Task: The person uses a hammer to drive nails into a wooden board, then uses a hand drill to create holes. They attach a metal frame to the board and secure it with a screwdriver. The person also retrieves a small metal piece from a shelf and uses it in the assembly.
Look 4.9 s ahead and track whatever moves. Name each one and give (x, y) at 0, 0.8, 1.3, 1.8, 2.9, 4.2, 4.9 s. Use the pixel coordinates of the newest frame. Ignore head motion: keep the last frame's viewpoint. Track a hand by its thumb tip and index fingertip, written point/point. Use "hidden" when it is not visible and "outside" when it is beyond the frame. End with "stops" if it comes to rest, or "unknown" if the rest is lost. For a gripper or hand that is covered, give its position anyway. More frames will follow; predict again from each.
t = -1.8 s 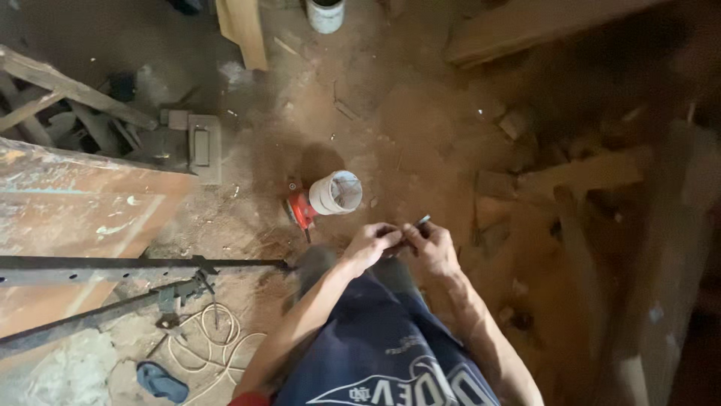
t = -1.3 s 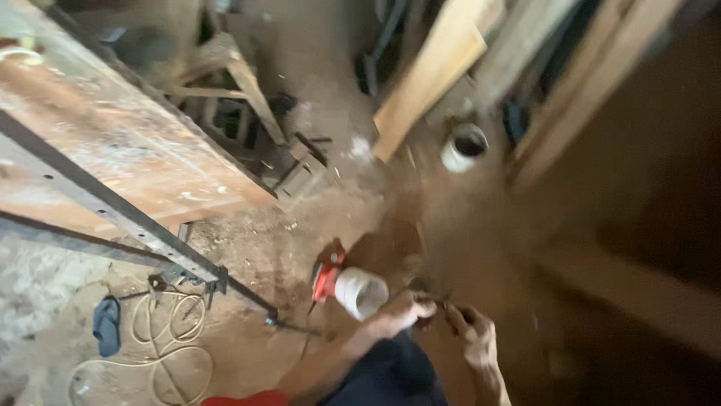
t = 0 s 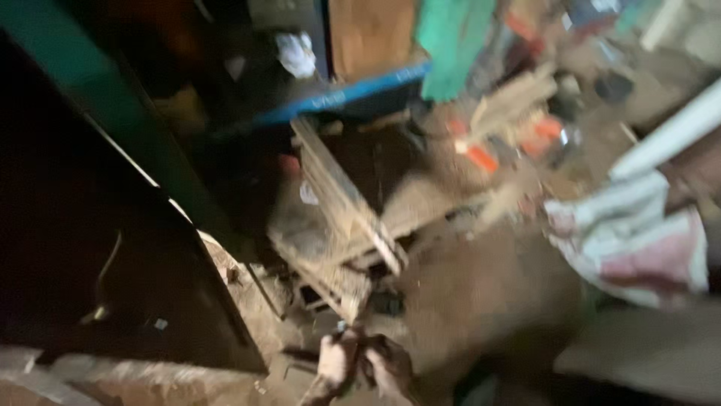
small silver metal pin: (341, 329) (362, 204) (354, 207) (361, 221) (312, 344) outside outside
left hand: (352, 331)/(355, 337) (386, 226)/(372, 212) (381, 215)/(368, 210) (369, 231)/(357, 221) (319, 356)/(331, 348) outside outside
right hand: (368, 346)/(367, 348) (382, 199)/(386, 212) (372, 197)/(377, 202) (363, 217)/(365, 220) (330, 342)/(317, 344) outside outside

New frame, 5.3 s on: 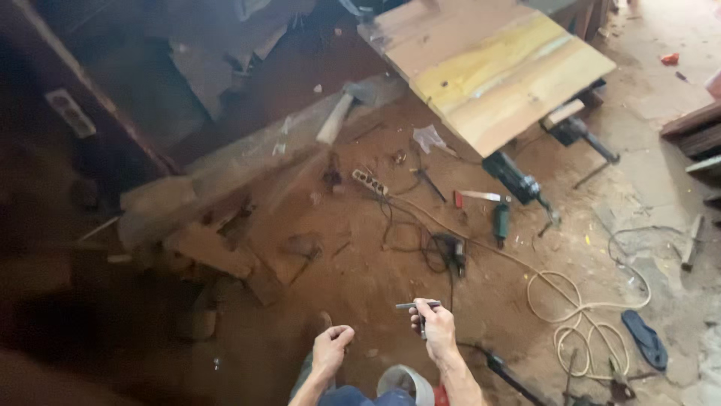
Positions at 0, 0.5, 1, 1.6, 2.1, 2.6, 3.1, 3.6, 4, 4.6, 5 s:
small silver metal pin: (416, 304) (388, 188) (428, 86) outside outside outside outside outside (364, 5) stops
hatchet with wooden handle: (341, 111) (341, 111) (341, 111) (341, 111) (341, 111) (341, 111) (341, 111) (341, 111) (348, 97) (353, 80) outside
left hand: (351, 325)/(352, 325) (350, 177)/(351, 180) (377, 83)/(376, 87) (355, 25)/(346, 36) (368, 32)/(362, 39) (369, 32)/(362, 38) (364, 18)/(350, 12) (360, 10)/(358, 10) (361, 16)/(356, 16) (362, 20)/(356, 21) (362, 21)/(358, 22)
right hand: (419, 297)/(415, 299) (392, 189)/(389, 192) (430, 87)/(427, 92) (397, 1)/(398, 3) outside (360, 4)/outside (362, 5)/(357, 1) (352, 31)/(354, 32) (337, 92)/(355, 97) (349, 67)/(358, 77) outside

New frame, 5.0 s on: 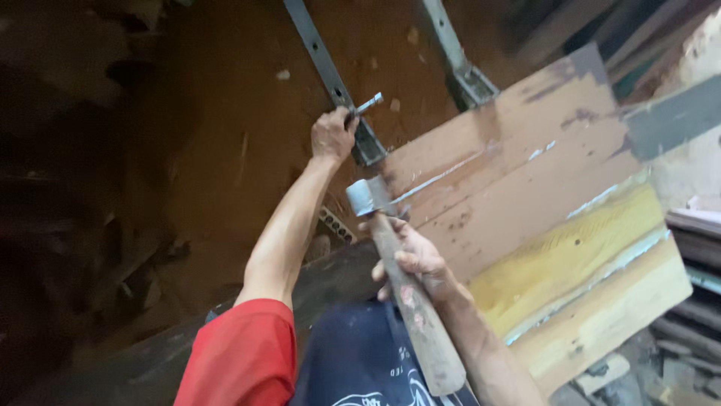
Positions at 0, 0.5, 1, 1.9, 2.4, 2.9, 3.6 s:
hatchet with wooden handle: (400, 276) (383, 140) (393, 161) (403, 285) (357, 292) (360, 292) (389, 321)
left hand: (357, 119)/(349, 117) (356, 126)/(348, 125) (356, 129)/(351, 124) (352, 120)/(344, 110) (356, 130)/(333, 108) (374, 161)/(358, 144) (401, 238)/(355, 215)
right hand: (397, 253)/(378, 225) (384, 150)/(387, 116) (388, 153)/(391, 132) (401, 299)/(398, 264) (364, 309)/(365, 287) (366, 306)/(376, 290) (498, 391)/(504, 393)

